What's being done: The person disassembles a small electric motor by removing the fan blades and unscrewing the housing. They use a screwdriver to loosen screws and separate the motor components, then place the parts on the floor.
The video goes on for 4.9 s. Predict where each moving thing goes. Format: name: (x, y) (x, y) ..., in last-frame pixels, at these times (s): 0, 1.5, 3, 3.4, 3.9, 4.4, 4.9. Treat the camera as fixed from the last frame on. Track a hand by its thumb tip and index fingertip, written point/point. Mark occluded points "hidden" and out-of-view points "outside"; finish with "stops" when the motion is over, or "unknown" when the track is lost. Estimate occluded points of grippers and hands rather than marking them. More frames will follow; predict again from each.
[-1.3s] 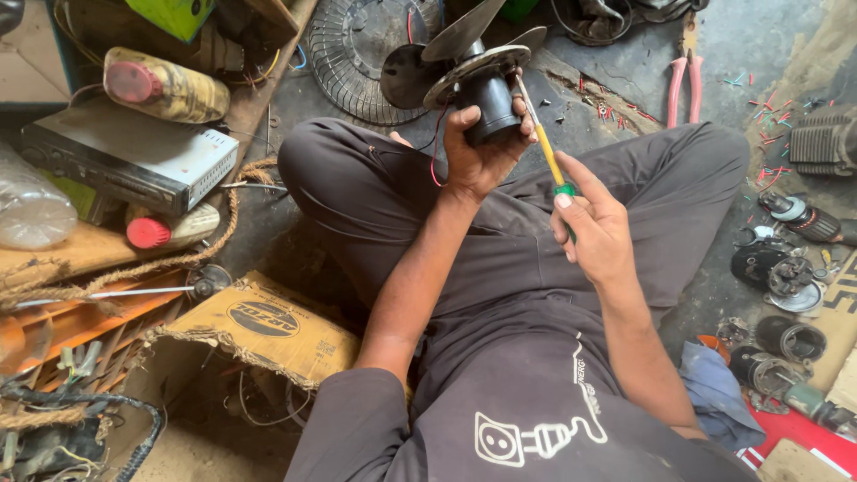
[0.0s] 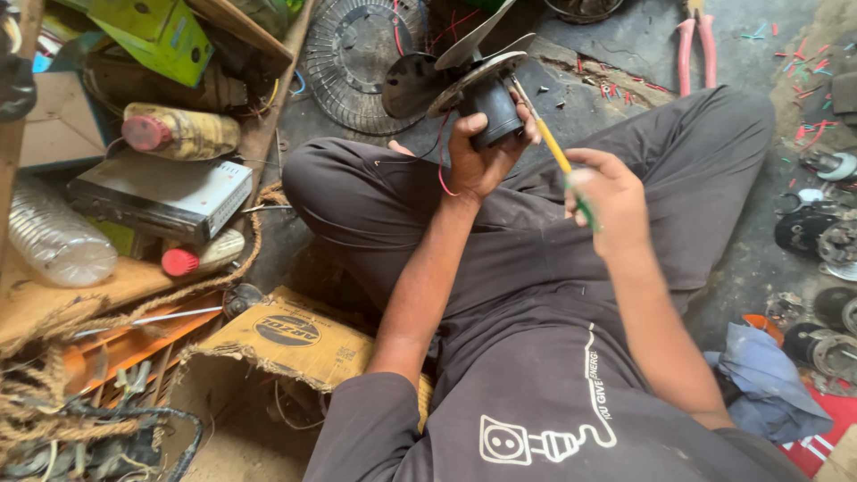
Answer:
green and yellow screwdriver: (557, 153) (553, 157) (577, 167) (581, 168) (588, 116) (566, 92) (578, 58)
black three-blade fan propeller: (458, 59) (465, 62) (521, 64) (511, 62) (517, 63) (458, 63) (506, 124)
black cylindrical motor with wires: (491, 112) (501, 112) (537, 129) (526, 123) (528, 127) (481, 118) (499, 177)
round plastic mounting ring: (478, 82) (486, 81) (528, 98) (520, 91) (515, 101) (472, 88) (502, 155)
left hand: (477, 120)/(513, 98) (490, 117)/(522, 96) (538, 135)/(557, 116) (527, 129)/(552, 118) (537, 131)/(548, 107) (485, 125)/(495, 104) (515, 181)/(500, 157)
right hand: (586, 171)/(569, 152) (579, 182)/(549, 177) (576, 166)/(570, 167) (566, 162)/(573, 158) (562, 85)/(560, 92) (541, 83)/(539, 94) (559, 48)/(550, 65)

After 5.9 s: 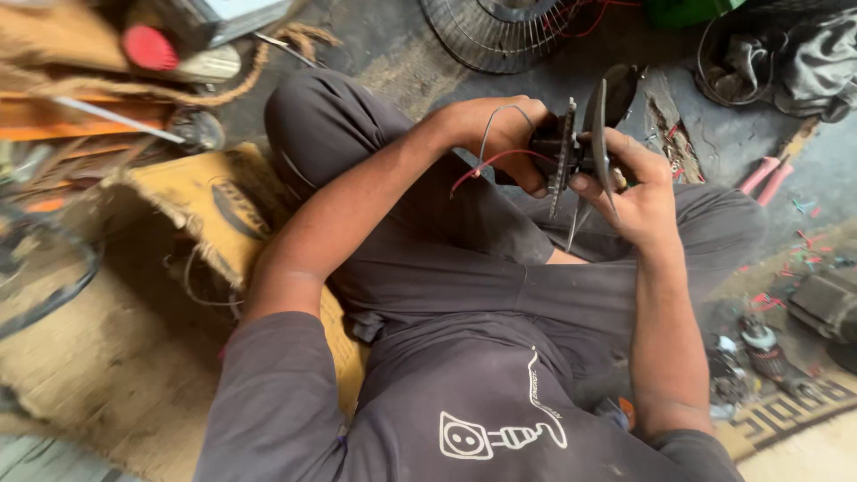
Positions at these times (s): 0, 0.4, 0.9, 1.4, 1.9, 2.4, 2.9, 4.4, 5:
green and yellow screwdriver: (619, 177) (659, 185) (650, 225) (636, 273) (634, 262) (632, 251) (629, 237) (652, 234) hidden
black three-blade fan propeller: (599, 147) (633, 162) (623, 196) (656, 204) (656, 216) (658, 224) (597, 218) (617, 127) (618, 161)
black cylindrical motor with wires: (546, 145) (573, 158) (577, 183) (592, 191) (594, 206) (596, 207) (572, 209) (555, 184) (559, 213)
round plastic mounting ring: (564, 155) (593, 167) (594, 187) (623, 196) (622, 210) (618, 212) (583, 218) (589, 148) (584, 173)
left hand: (536, 197)/(543, 171) (556, 213)/(609, 113) (580, 230)/(627, 138) (590, 248)/(633, 138) (604, 252)/(618, 154) (597, 254)/(625, 163) (581, 246)/(606, 202) (557, 120)/(599, 193) (566, 187)/(600, 209)
right hand: (571, 182)/(589, 136) (599, 183)/(618, 157) (594, 206)/(618, 178) (636, 211)/(648, 192) (637, 217)/(649, 192) (640, 228)/(635, 221) (596, 225)/(638, 160) (615, 200)/(635, 178) (625, 203)/(655, 185)

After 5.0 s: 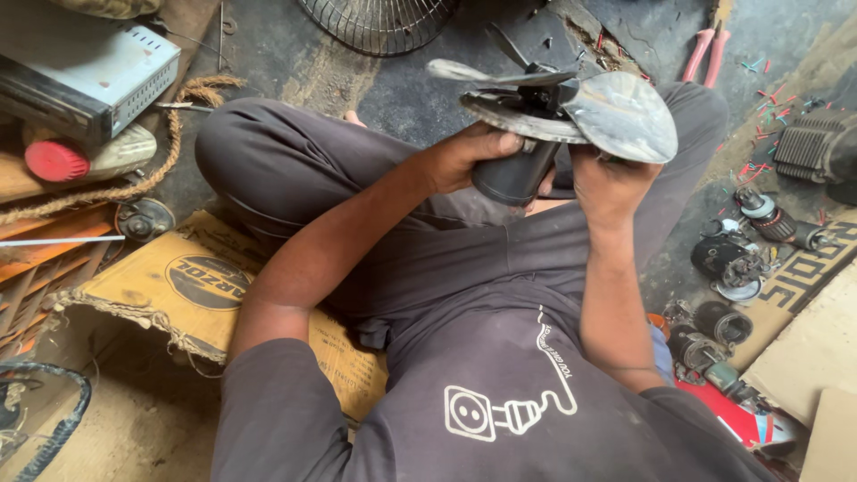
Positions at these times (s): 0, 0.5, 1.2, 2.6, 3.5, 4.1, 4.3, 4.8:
green and yellow screwdriver: hidden hidden (655, 187) (550, 189) (601, 163) (631, 204) (592, 189) (582, 170)
black three-blade fan propeller: (552, 94) (554, 82) (514, 72) (448, 118) (498, 133) (508, 142) (508, 139) (514, 138)
black cylindrical motor with wires: (514, 166) (508, 155) (491, 110) (461, 156) (535, 173) (538, 182) stops
round plastic mounting ring: (525, 118) (524, 120) (494, 97) (453, 142) (516, 150) (526, 161) stops
left hand: (509, 139)/(553, 146) (525, 147)/(537, 100) (527, 122)/(489, 85) (435, 125)/(443, 100) (478, 165)/(494, 137) (489, 161)/(509, 138) (491, 158)/(509, 138) (497, 159)/(514, 135)
right hand: (576, 131)/(597, 103) (579, 152)/(619, 133) (623, 154)/(647, 130) (554, 196)/(543, 163) (592, 205)/(621, 169) (675, 237)/(724, 221) (624, 197)/(660, 181) (609, 173)/(639, 151)

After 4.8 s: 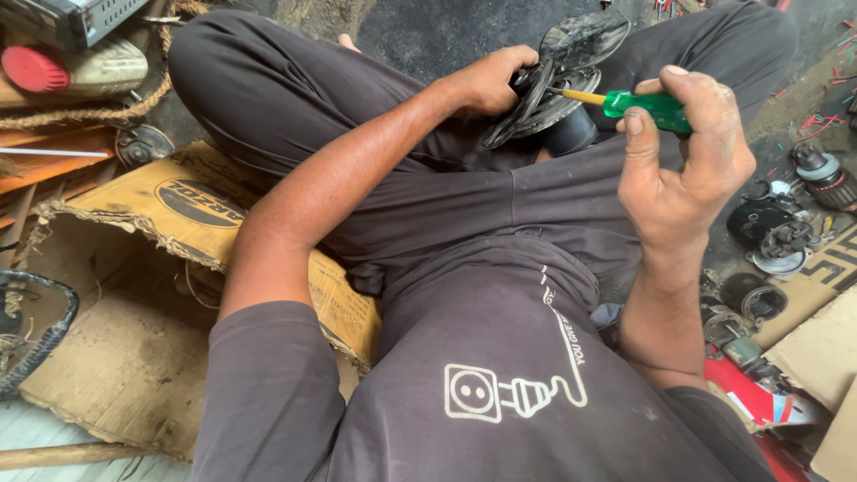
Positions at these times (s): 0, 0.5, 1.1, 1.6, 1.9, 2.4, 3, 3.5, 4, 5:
green and yellow screwdriver: (599, 99) (598, 92) (588, 75) (596, 82) (587, 87) (596, 82) (597, 88) (604, 86) (613, 80) (616, 87)
black three-blade fan propeller: (538, 78) (544, 77) (539, 79) (545, 79) (540, 77) (540, 76) (551, 77) (554, 78) (563, 72) (556, 72)
left hand: (518, 101)/(539, 75) (514, 100)/(543, 73) (555, 45)/(551, 64) (553, 52)/(552, 67) (553, 49)/(546, 66) (551, 46)/(546, 66) (561, 57)/(565, 61) (560, 64)/(567, 63) (573, 63)/(583, 53) (565, 59)/(574, 47)
right hand: (631, 103)/(669, 73) (611, 89)/(650, 71) (684, 32)/(633, 55) (730, 42)/(676, 75) (690, 49)/(654, 104) (686, 58)/(666, 76) (698, 95)/(675, 106) (697, 61)/(675, 63) (649, 68)/(718, 77) (678, 109)/(643, 76)

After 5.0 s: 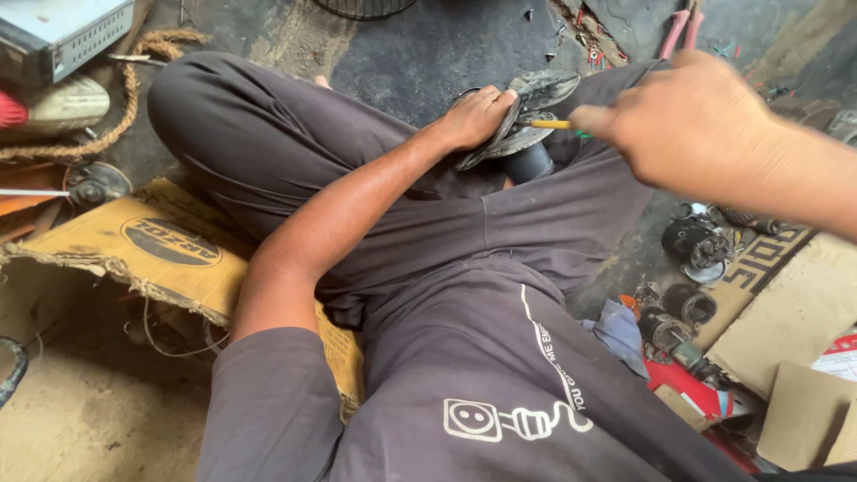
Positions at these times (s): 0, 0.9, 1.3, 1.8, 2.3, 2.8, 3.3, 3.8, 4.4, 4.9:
green and yellow screwdriver: (568, 126) (557, 119) (551, 132) (548, 115) (559, 117) (554, 115) (558, 134) (566, 127) (619, 124) (620, 164)
left hand: (516, 102)/(522, 91) (523, 104)/(527, 93) (523, 101)/(526, 94) (523, 94)/(523, 93) (520, 83)/(506, 103) (521, 82)/(505, 104) (516, 85)/(505, 118) (517, 89)/(513, 117) (520, 89)/(514, 121) (509, 85)/(487, 106)
right hand: (620, 144)/(589, 117) (583, 141)/(606, 108) (580, 161)/(576, 129) (588, 150)/(575, 109) (593, 142)/(596, 114) (591, 142)/(592, 108) (535, 128)/(552, 120) (537, 121)/(547, 115) (616, 125)/(630, 115) (612, 164)/(602, 157)

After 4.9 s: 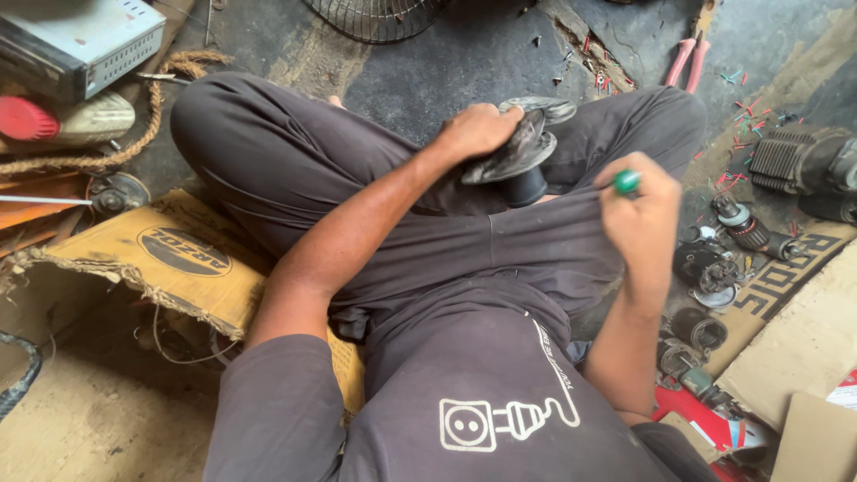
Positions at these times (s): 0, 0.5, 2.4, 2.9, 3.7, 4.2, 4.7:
green and yellow screwdriver: (624, 186) (620, 219) (567, 261) stops
black three-blade fan propeller: (512, 134) (500, 130) hidden hidden (467, 42) stops
black cylindrical motor with wires: (524, 183) (518, 177) (517, 174) (550, 201) (583, 200) (562, 185) (581, 183)
round plastic mounting ring: (520, 158) (515, 152) (519, 161) (579, 181) (607, 182) (592, 150) (472, 83)
right hand: (618, 186)/(607, 179) (611, 197)/(601, 189) (486, 182)/(516, 147) (541, 200)/(595, 172) (582, 186)/(615, 163) (538, 197)/(594, 151) (530, 198)/(576, 165)

